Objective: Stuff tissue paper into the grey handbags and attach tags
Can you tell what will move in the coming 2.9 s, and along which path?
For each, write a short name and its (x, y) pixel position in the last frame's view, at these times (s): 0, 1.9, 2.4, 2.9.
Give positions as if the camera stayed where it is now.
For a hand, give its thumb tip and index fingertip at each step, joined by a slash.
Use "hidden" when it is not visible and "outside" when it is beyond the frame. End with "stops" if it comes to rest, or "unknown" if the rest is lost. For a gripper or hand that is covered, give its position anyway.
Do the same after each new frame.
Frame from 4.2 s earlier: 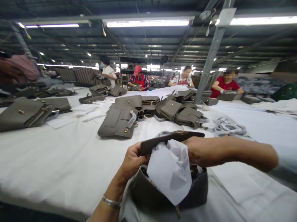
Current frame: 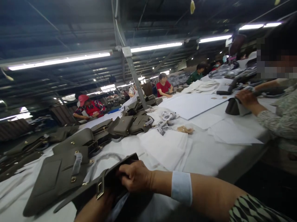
grey handbag: (118, 197) hidden (124, 196) hidden
crumpled white tissue paper: (118, 207) hidden (134, 183) hidden
plastic-wrapped coiled strap: hidden hidden (159, 133) (118, 172)

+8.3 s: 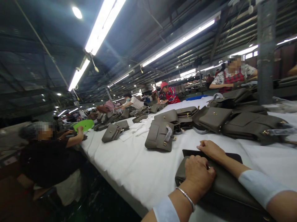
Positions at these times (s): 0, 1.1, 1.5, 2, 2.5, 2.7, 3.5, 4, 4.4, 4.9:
grey handbag: (220, 188) (227, 187) (211, 184) stops
flat white tissue sheet: hidden outside outside outside outside (248, 203) outside (207, 162) (206, 164) (207, 170)
left hand: (213, 170)/(208, 170) (222, 167)/(217, 161) outside outside (229, 155)/(262, 174) (220, 170)/(220, 173) (198, 220)/(197, 212) (182, 155)/(179, 160) (183, 158)/(180, 160) (184, 161)/(180, 158)
right hand: (200, 148)/(204, 150) outside outside outside unknown

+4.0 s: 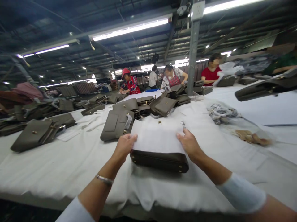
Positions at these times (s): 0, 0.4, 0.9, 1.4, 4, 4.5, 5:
flat white tissue sheet: (158, 137) (157, 139) (158, 143) (159, 149) (157, 139) (162, 149) (160, 148)
left hand: (139, 137)/(136, 142) (140, 140)/(137, 142) (141, 143)/(138, 141) (144, 146)/(155, 138) unknown
right hand: (177, 135)/(177, 134) (177, 136)/(179, 127) (176, 143)/(176, 130) (167, 148)/(158, 143) (160, 145)/(158, 144) (164, 144)/(161, 143) (161, 146)/(159, 147)

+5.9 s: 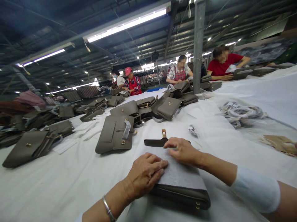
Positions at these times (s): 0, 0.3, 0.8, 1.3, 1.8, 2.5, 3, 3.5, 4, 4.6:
grey handbag: (174, 178) (174, 177) (172, 194) (173, 189) (172, 193) (172, 195) (168, 193) (175, 190) (172, 187) (181, 203)
flat white tissue sheet: (174, 170) (176, 169) (172, 178) (171, 171) (171, 176) (172, 176) (165, 174) (171, 175) (165, 170) (170, 187)
left hand: (164, 172)/(170, 164) (170, 184)/(171, 165) (177, 212)/(173, 165) (174, 205)/(167, 157) (174, 208)/(171, 163) (168, 207)/(171, 166) (155, 159)/(154, 161) (164, 164)/(165, 162) (154, 155)/(152, 151) (147, 164)/(143, 156)
right hand: (171, 152)/(165, 149) (164, 138)/(165, 139) (160, 152)/(160, 156) (165, 148)/(161, 146) (166, 157)/(160, 158) (162, 164)/(159, 167) (163, 170)/(159, 162) (166, 170)/(161, 164) (171, 165)/(165, 156) (184, 165)/(182, 152)

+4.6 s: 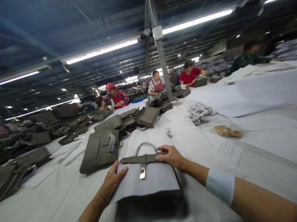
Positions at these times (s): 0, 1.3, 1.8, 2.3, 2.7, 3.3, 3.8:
grey handbag: (148, 185) hidden hidden (165, 174) (166, 186) (164, 193) (163, 183)
flat white tissue sheet: (147, 181) hidden hidden (186, 183) (170, 206) (167, 213) (168, 200)
right hand: (156, 160)/(156, 152) (216, 134)/(212, 133) (211, 128)/(214, 126) (198, 117)/(200, 119) (172, 105)/(172, 109) (144, 164)/(145, 164) (157, 158)/(152, 164)

